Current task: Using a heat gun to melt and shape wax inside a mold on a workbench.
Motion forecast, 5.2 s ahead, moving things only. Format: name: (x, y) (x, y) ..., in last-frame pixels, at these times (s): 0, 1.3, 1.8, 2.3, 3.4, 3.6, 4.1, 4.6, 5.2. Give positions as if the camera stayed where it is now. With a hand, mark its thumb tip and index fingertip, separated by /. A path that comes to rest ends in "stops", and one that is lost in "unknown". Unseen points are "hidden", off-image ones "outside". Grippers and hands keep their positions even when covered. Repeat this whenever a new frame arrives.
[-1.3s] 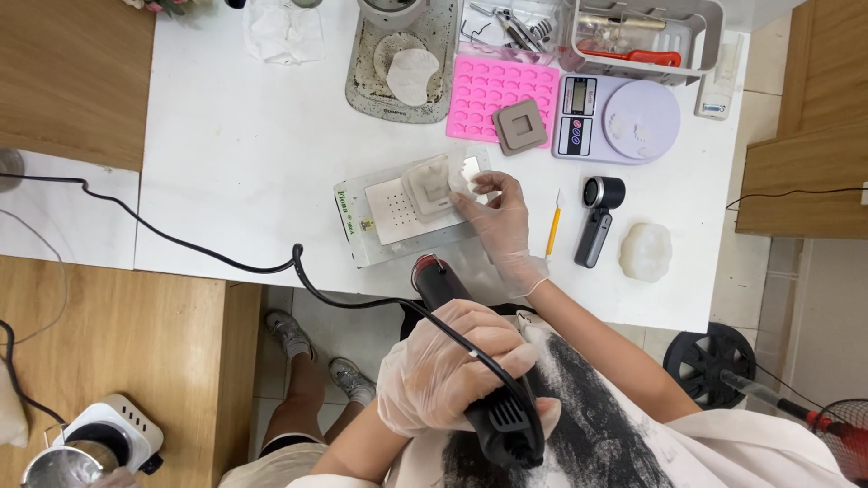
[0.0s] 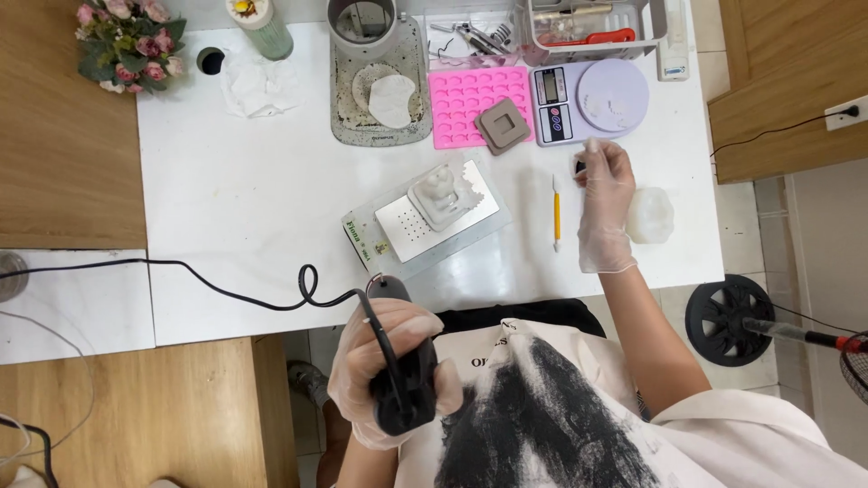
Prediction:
black heat gun with red nozzle: (399, 355) hidden hidden (492, 332) (303, 306) (310, 290) (317, 254) (313, 236) (309, 226)
small white wax piece: (593, 145) (625, 126) (629, 115) hidden hidden hidden hidden hidden hidden
small white wax piece: (594, 106) (594, 106) (594, 106) hidden (598, 68) (596, 76) (591, 132) (486, 212) (455, 235)
right hand: (591, 143)/(587, 148) (633, 123)/(634, 118) (631, 118)/(633, 117) (579, 118)/(585, 98) (590, 72)/(594, 68) (594, 77)/(599, 73) (591, 131)/(598, 131) (496, 211)/(497, 205) (460, 233)/(459, 231)

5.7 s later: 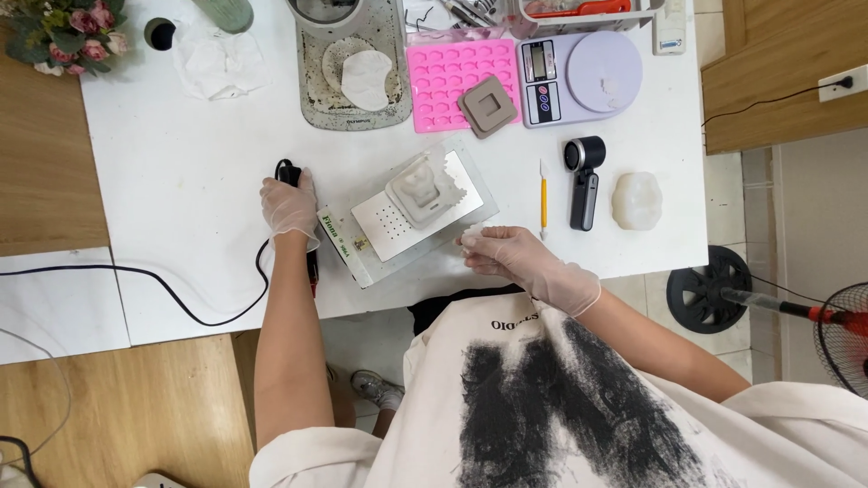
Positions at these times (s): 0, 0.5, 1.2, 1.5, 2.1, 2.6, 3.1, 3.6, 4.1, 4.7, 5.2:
black heat gun with red nozzle: (298, 228) (303, 224) (304, 224) (299, 224) (315, 220) stops
small white wax piece: hidden (606, 106) (606, 106) (606, 106) (617, 109) (625, 110) (623, 113) (511, 217) (466, 244) (454, 217) (452, 210)
small white wax piece: (471, 236) (425, 228) (420, 218) (460, 235) (620, 81) (617, 62) stops
left hand: (308, 172)/(276, 189) (308, 166)/(276, 182) (309, 168)/(275, 183) (301, 167)/(273, 186) (311, 200)/(289, 216) (344, 225)/(324, 234) (358, 255)/(331, 254) (429, 256)/(429, 252) (462, 245)/(462, 238) (430, 238)/(427, 207) (428, 237)/(435, 195)
right hand: (467, 240)/(461, 245) (425, 231)/(434, 241) (421, 222)/(438, 229) (463, 234)/(464, 243) (617, 81)/(628, 81) (620, 115)/(630, 106) (617, 115)/(625, 115) (519, 222)/(511, 209) (475, 248)/(476, 234) (461, 221)/(480, 214) (459, 216)/(478, 209)

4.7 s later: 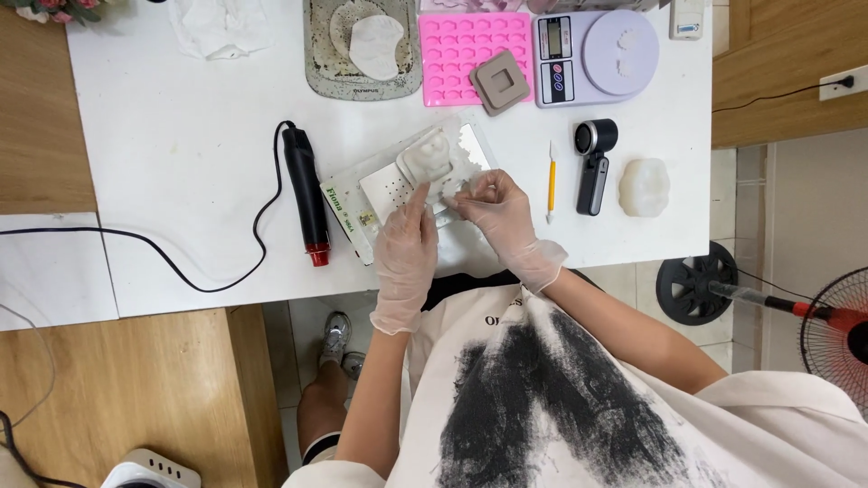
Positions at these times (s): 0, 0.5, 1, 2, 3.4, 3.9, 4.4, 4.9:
small white wax piece: (452, 194) (449, 186) (449, 184) (451, 185) (451, 186) (452, 185) (459, 198) (480, 232)
left hand: (425, 215)/(424, 182) (424, 213)/(433, 170) (427, 207)/(445, 166) (434, 210)/(444, 168) (340, 212)/(315, 183) (332, 209)/(304, 181) (320, 199)/(270, 198) (321, 162)/(285, 155)
right hand: (458, 199)/(477, 192) (457, 193)/(476, 186) (454, 190)/(472, 185) (458, 189)/(474, 188) (458, 192)/(477, 181) (457, 190)/(475, 182) (472, 212)/(472, 196) (493, 243)/(486, 233)

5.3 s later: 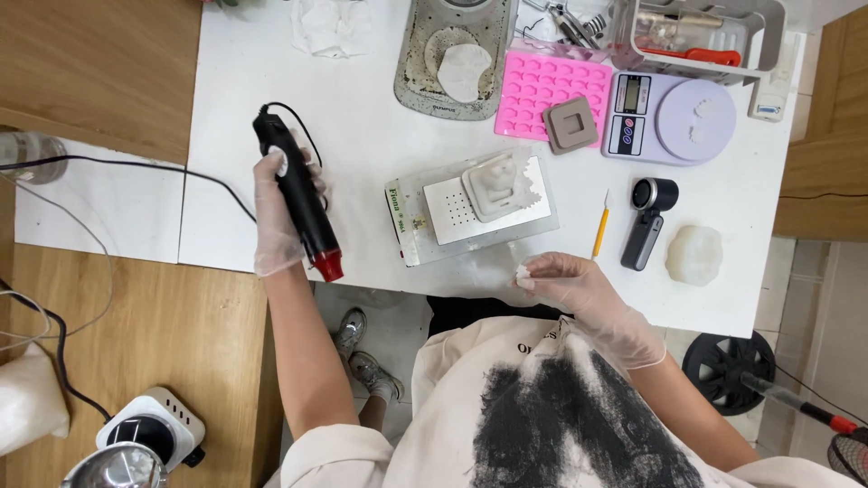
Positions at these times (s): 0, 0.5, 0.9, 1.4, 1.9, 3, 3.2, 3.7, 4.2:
black heat gun with red nozzle: (298, 197) (482, 250) (542, 190) (515, 137) (530, 95) (530, 96) (526, 101) (524, 95) (497, 75)
small white wax piece: (522, 274) (520, 281) (506, 275) (499, 256) (499, 229) (490, 221) stops
left hand: (281, 150)/(306, 155) (434, 237)/(412, 227) (510, 289)/(479, 238) (503, 274)/(485, 207) (505, 225)/(485, 178) (517, 203)/(498, 165) (517, 208)/(497, 165) (517, 197)/(501, 164) (473, 193)/(454, 154)
right hand: (524, 286)/(521, 277) (524, 289)/(521, 286) (515, 281)/(510, 278) (513, 255)/(505, 247) (508, 233)/(510, 230) (498, 224)/(499, 224) stops

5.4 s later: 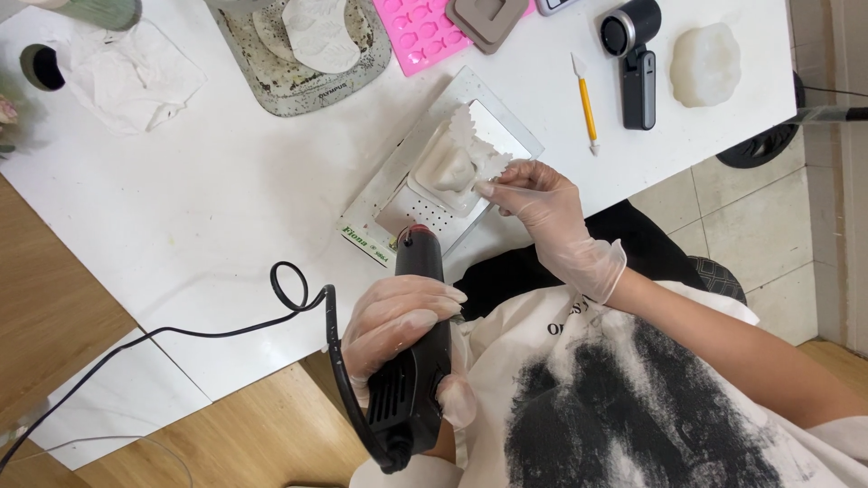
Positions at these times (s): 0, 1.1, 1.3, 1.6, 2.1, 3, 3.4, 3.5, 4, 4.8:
black heat gun with red nozzle: (410, 346) (408, 351) (405, 355) (371, 372) (282, 373) (333, 381) (329, 376) (328, 374) (328, 369) (309, 277)
left hand: (460, 385)/(409, 313) (477, 393)/(420, 318) (476, 407)/(416, 321) (436, 419)/(383, 335) (276, 322)/(275, 336) (327, 332)/(321, 346) (325, 328)/(321, 341) (323, 326)/(319, 338) (326, 324)/(318, 330) (310, 237)/(304, 247)
right hand: (488, 190)/(503, 181) (491, 192)/(504, 182) (503, 176)/(507, 176) (523, 171)/(540, 160) (481, 209)/(509, 61) (466, 194)/(485, 70) (466, 191)/(486, 66) (464, 192)/(486, 66) (473, 175)/(495, 56) (463, 185)/(487, 49)

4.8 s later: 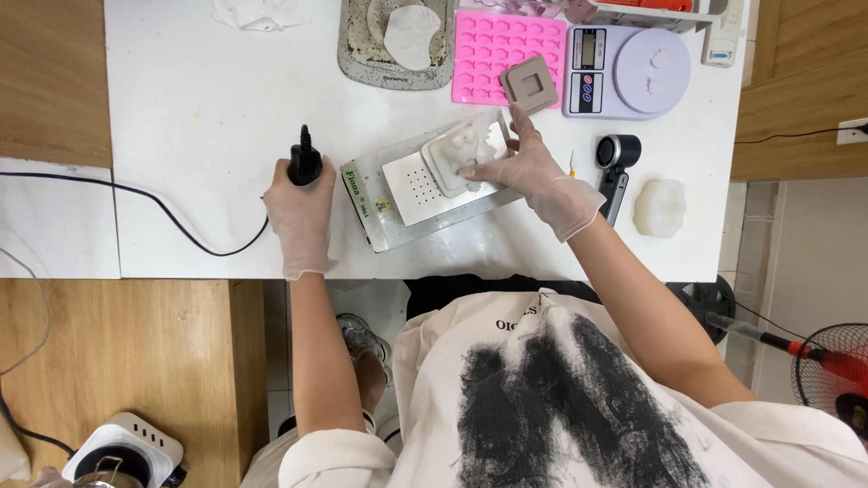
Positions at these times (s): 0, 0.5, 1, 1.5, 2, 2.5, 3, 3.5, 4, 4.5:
left hand: (326, 160)/(313, 170) (330, 162)/(302, 158) (333, 170)/(295, 148) (454, 194)/(475, 192) (461, 195)/(475, 192) (463, 194)/(476, 192) stops
right hand: (464, 175)/(515, 104) (466, 177)/(507, 112) (460, 175)/(497, 112) (453, 174)/(487, 115) (457, 176)/(487, 113) stops

